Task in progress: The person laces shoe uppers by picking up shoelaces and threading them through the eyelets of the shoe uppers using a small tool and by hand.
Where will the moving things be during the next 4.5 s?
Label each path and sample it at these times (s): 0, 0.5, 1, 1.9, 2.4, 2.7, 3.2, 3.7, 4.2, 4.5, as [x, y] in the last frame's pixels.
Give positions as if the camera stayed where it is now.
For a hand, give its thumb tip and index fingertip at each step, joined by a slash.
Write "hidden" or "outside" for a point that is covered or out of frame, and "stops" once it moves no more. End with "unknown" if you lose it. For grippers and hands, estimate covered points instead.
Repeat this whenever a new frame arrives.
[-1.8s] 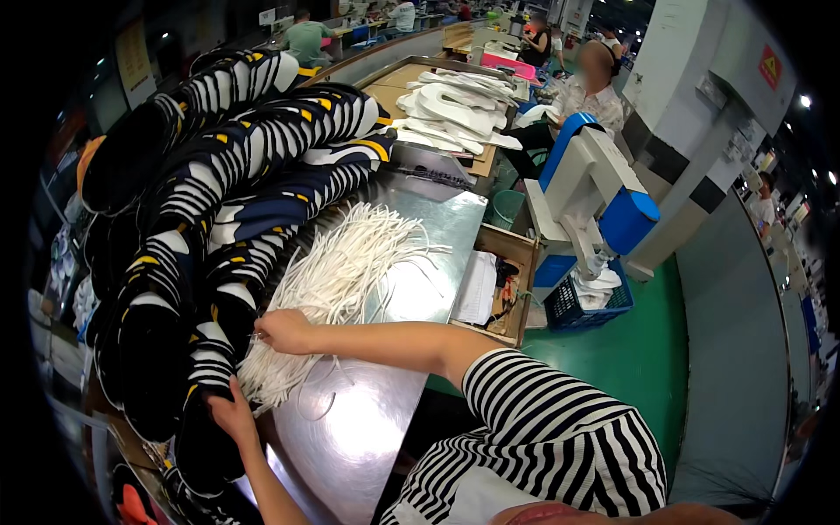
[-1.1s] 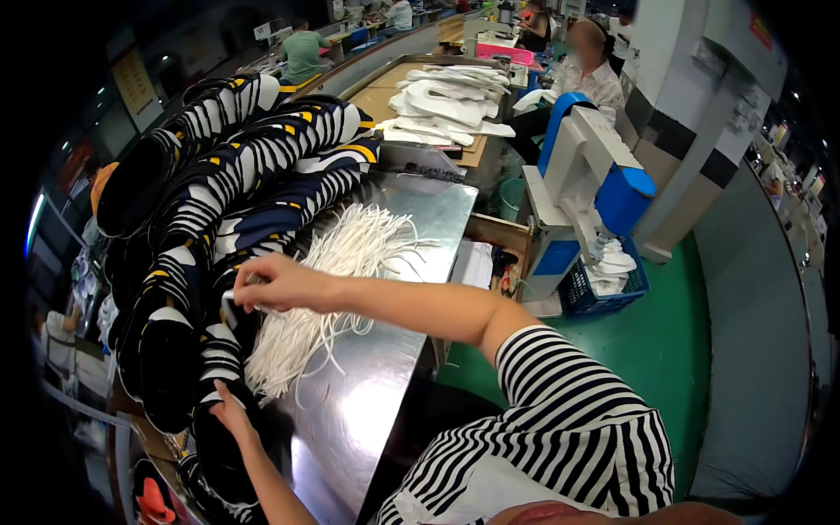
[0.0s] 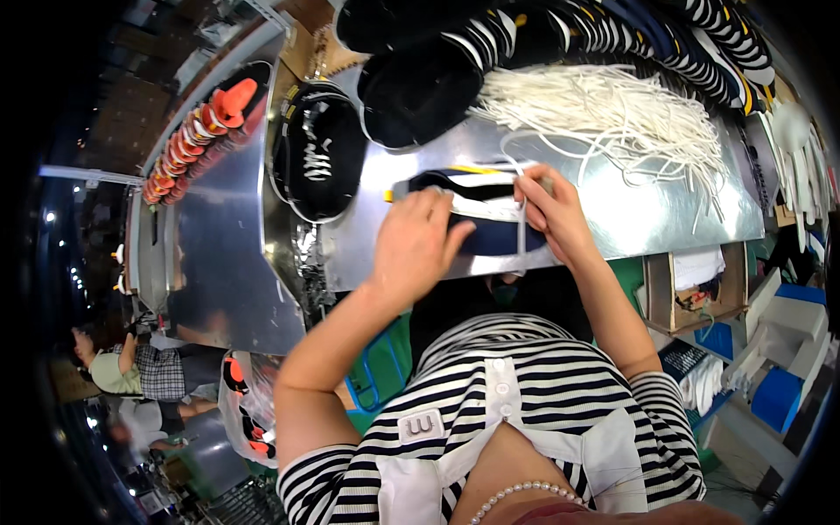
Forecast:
navy, white and yellow shoe upper: [475, 210] [481, 204] [418, 189] [433, 197] [430, 206] [442, 224] [416, 205] [394, 190] [408, 188] [378, 186]
white shoelace: [521, 217] [526, 229] [453, 233] [477, 239] [472, 235] [459, 247] [440, 266] [424, 281] [441, 252] [450, 242]
small lacing hook tool: hidden hidden [516, 192] [508, 211] [490, 200] hidden hidden hidden hidden hidden
left hand: [466, 229]/[451, 200] [524, 155]/[540, 171] [438, 173]/[471, 178] [463, 202]/[467, 196] [468, 207]/[469, 194] [473, 226]/[467, 211] [434, 213]/[456, 222] [408, 238]/[415, 214] [426, 231]/[422, 228] [400, 229]/[399, 228]
right hand: [523, 180]/[519, 182] [535, 166]/[530, 163] [482, 191]/[480, 190] [503, 222]/[505, 194] [494, 202]/[494, 194] [486, 203]/[482, 193] [495, 179]/[492, 148] [463, 157]/[468, 139] [474, 150]/[480, 137] [482, 160]/[482, 144]

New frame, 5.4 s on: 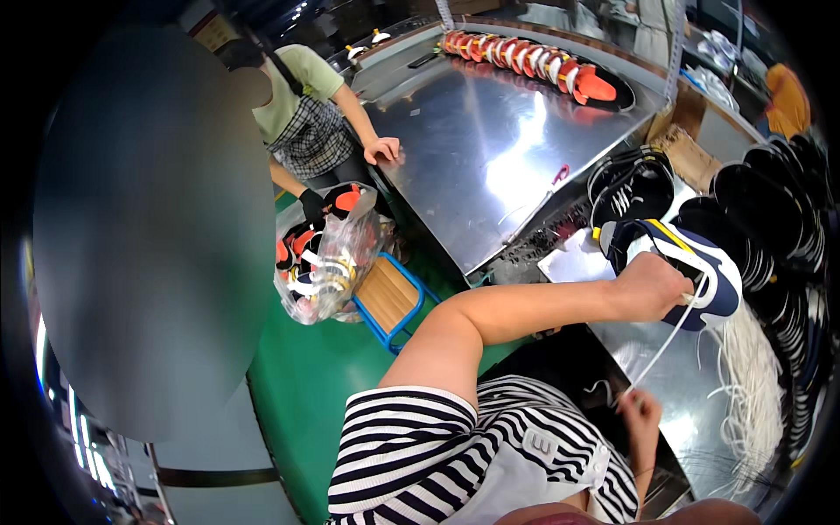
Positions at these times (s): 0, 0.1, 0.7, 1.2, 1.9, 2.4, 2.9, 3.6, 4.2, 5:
navy, white and yellow shoe upper: [682, 269] [696, 250] [647, 313] [650, 315] [650, 318] [647, 321] [665, 315] [677, 323] [656, 328] [666, 331]
white shoelace: [667, 341] [668, 355] [675, 338] [674, 321] [682, 315] [680, 323] [699, 327] [655, 362] [644, 371] [634, 376]
small lacing hook tool: hidden hidden [694, 346] [700, 313] [665, 349] [659, 346] [670, 362] [708, 376] [705, 367] hidden
left hand: [675, 303]/[678, 297] [687, 286]/[689, 278] [649, 329]/[649, 324] [662, 333]/[650, 325] [666, 328]/[653, 320] [649, 340]/[656, 329] [652, 333]/[664, 336] [659, 337]/[668, 330] [665, 347]/[646, 351] [668, 341]/[667, 337]
right hand: [621, 397]/[619, 407] [603, 436]/[606, 441] [682, 335]/[679, 329] [692, 311]/[699, 303] [665, 353]/[664, 353] [657, 350]/[663, 350] [666, 370]/[679, 365] [694, 360]/[704, 358] [689, 353]/[702, 350] [680, 352]/[695, 360]

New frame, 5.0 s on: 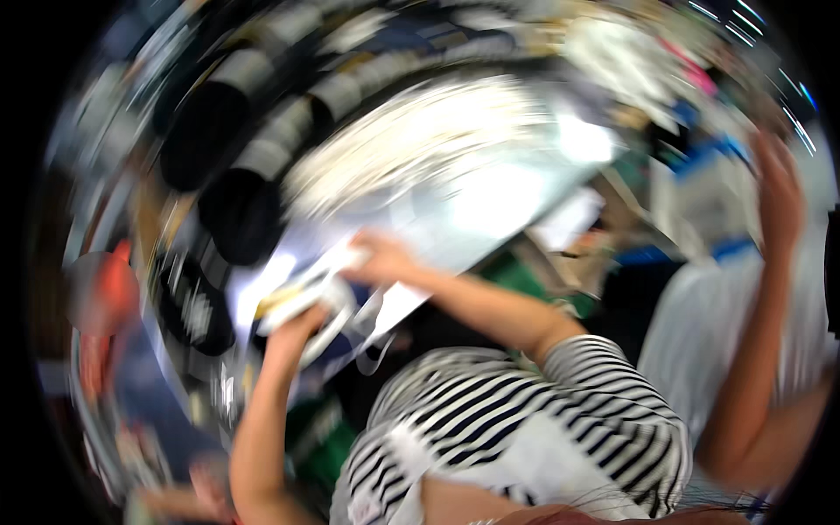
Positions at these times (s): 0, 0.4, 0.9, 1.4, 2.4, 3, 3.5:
navy, white and yellow shoe upper: [315, 302] [307, 332] [323, 311] [295, 318] [300, 302] [292, 307] [296, 317]
white shoelace: [365, 344] [348, 347] [344, 347] [340, 347] [300, 310] [313, 292] [325, 307]
small lacing hook tool: hidden hidden hidden hidden [367, 234] [333, 265] [330, 278]
left hand: [323, 307]/[323, 297] [302, 337]/[301, 330] [307, 330]/[308, 320] [284, 327]/[281, 322] [261, 320]/[258, 316] [293, 316]/[281, 311] [304, 296]/[309, 306]
right hand: [340, 275]/[355, 244] [329, 312]/[332, 279] [333, 318]/[330, 284] [332, 305]/[326, 267] [351, 251]/[348, 221] [316, 275]/[317, 275] [318, 297]/[317, 271]

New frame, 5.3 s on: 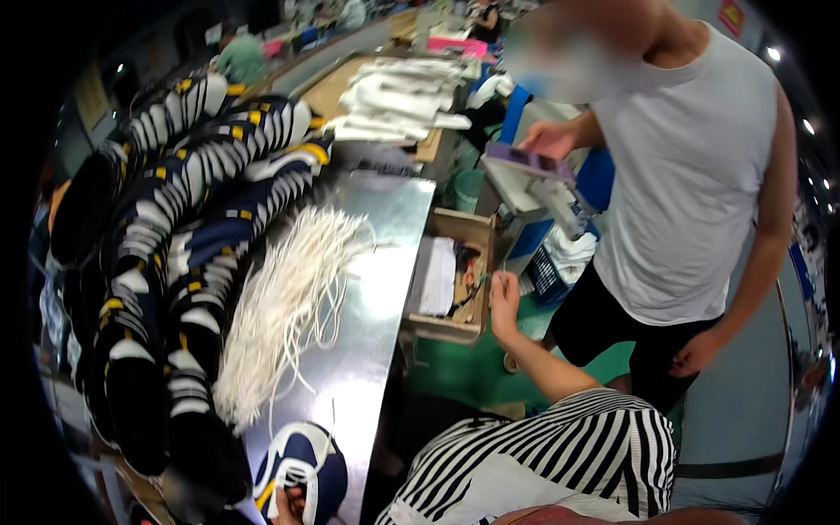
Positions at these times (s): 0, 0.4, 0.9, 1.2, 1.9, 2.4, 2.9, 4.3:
navy, white and yellow shoe upper: [302, 475] [307, 459] [299, 474] [303, 486] [294, 499] [295, 486] [291, 491] [311, 507]
white shoelace: [294, 470] [300, 454] [286, 433] [298, 456] [290, 457] [294, 467] [291, 471] [338, 504]
small lacing hook tool: hidden hidden hidden [273, 432] [270, 438] [321, 467] [316, 478] [321, 495]
left hand: [281, 490]/[285, 485] [285, 475]/[294, 473] [288, 477]/[290, 473] [293, 470]/[289, 471] [297, 524]/[287, 524] [310, 488]/[293, 493] [314, 491]/[299, 496] [347, 514]/[339, 515]
right hand: [487, 279]/[487, 277] [461, 272]/[461, 273] [269, 412]/[267, 406] [273, 438]/[270, 431] [272, 447]/[265, 432] [322, 471]/[316, 465] [321, 478]/[315, 472] [329, 499]/[323, 497]

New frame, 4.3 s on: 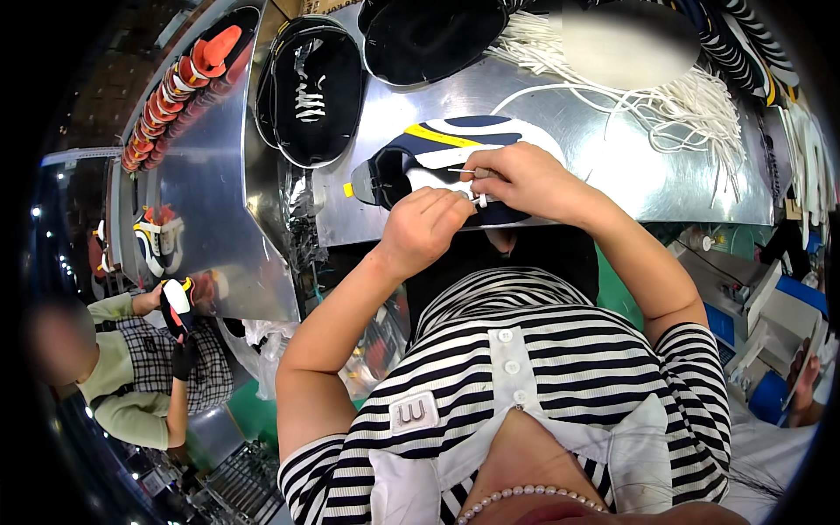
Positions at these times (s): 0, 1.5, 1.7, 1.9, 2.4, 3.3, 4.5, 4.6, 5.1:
navy, white and yellow shoe upper: [453, 164] [465, 165] [442, 156] [435, 155] [463, 131] hidden [465, 138] [427, 137] [398, 143]
white shoelace: [479, 197] hidden [522, 96] [518, 88] hidden hidden hidden hidden [415, 133]
small lacing hook tool: [478, 172] hidden hidden hidden hidden hidden hidden hidden [457, 147]
left hand: [465, 212]/[466, 204] [473, 157]/[453, 135] [463, 160]/[453, 126] [449, 145]/[437, 110] [446, 121]/[423, 84] [411, 109]/[403, 95] [407, 121]/[393, 108] [389, 128]/[385, 123] [397, 159]/[381, 149]
right hand: [479, 183]/[473, 174] [510, 145]/[504, 140] [472, 137]/[464, 118] [469, 126]/[458, 109] [522, 82]/[525, 70] [434, 75]/[448, 56] [466, 68]/[469, 55] [446, 74]/[443, 53] [448, 154]/[455, 139]

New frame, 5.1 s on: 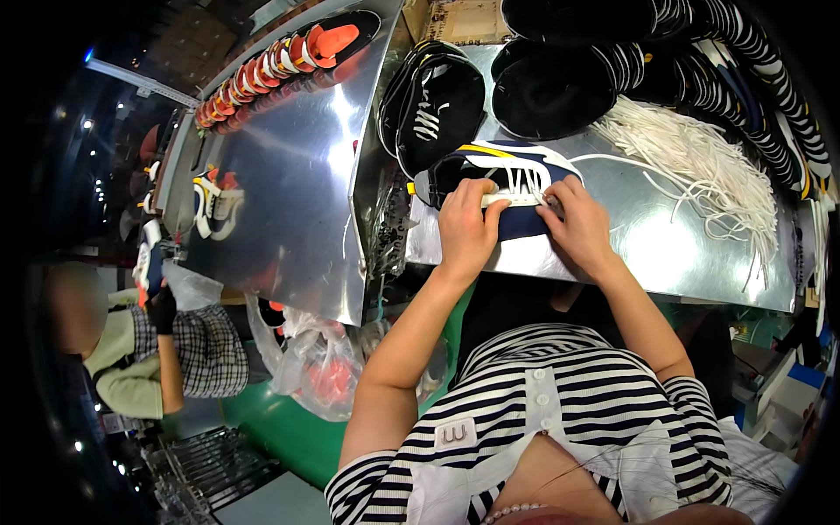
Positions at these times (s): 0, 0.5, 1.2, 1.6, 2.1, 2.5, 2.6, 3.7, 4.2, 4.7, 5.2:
navy, white and yellow shoe upper: [505, 186] [517, 183] [503, 178] [488, 195] [507, 200] [513, 200] [511, 200] [527, 189] [524, 195] [530, 187] [521, 185]
white shoelace: [525, 181] [530, 173] [550, 210] [530, 179] [533, 189] [534, 188] [535, 189] [561, 183] [558, 166] hidden hidden
small lacing hook tool: [553, 203] hidden hidden [549, 180] [553, 196] [553, 215] [553, 218] hidden hidden hidden hidden
left hand: [503, 200]/[493, 186] [522, 191]/[518, 178] [532, 212]/[530, 199] [514, 200]/[511, 200] [535, 214]/[521, 203] [533, 212]/[518, 204] [535, 213]/[519, 205] [550, 219]/[543, 214] [552, 217]/[547, 207] [573, 206]/[570, 198] [563, 200]/[567, 190]
right hand: [543, 208]/[552, 197] [554, 300]/[556, 296] [560, 290]/[565, 292] [539, 191]/[541, 174] [537, 197]/[543, 178] [556, 218]/[559, 214] [556, 221]/[559, 219] [623, 182]/[616, 164] [576, 183]/[568, 175] [596, 188]/[591, 179] [593, 192]/[589, 181]

